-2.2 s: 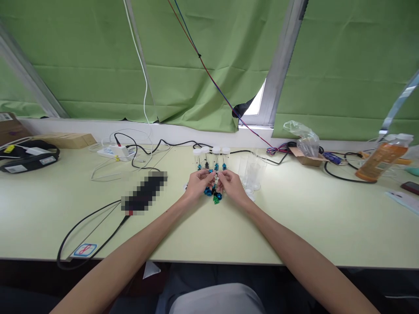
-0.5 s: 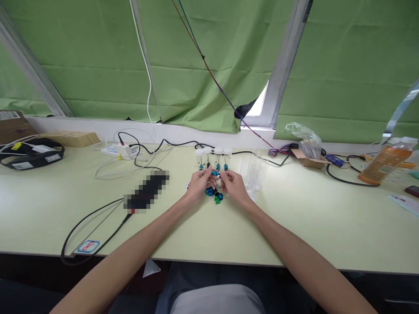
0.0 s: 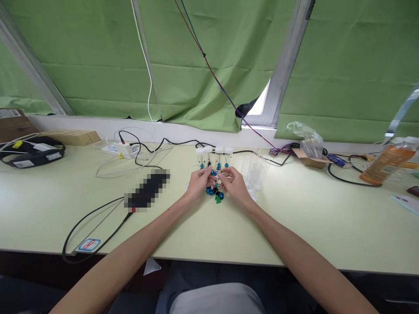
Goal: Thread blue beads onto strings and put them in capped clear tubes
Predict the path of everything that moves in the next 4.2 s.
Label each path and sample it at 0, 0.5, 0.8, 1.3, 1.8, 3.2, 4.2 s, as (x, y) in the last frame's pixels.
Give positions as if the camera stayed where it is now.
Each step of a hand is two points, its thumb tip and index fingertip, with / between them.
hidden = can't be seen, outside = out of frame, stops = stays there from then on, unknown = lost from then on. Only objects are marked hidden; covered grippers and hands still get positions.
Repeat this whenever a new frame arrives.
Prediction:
right hand: (218, 173)/(221, 173) (218, 175)/(219, 178) (221, 170)/(222, 185) (217, 177)/(220, 174) (219, 173)/(219, 182) (220, 171)/(218, 183) (221, 173)/(221, 186)

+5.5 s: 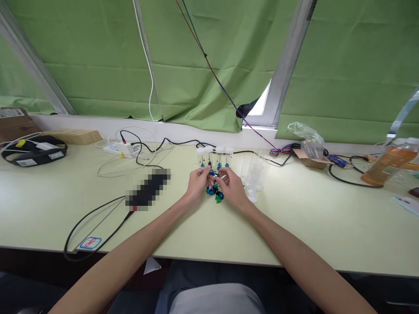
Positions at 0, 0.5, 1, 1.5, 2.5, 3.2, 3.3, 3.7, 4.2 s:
right hand: (217, 177)/(217, 174) (218, 176)/(217, 182) (220, 173)/(221, 186) (218, 177)/(218, 175) stops

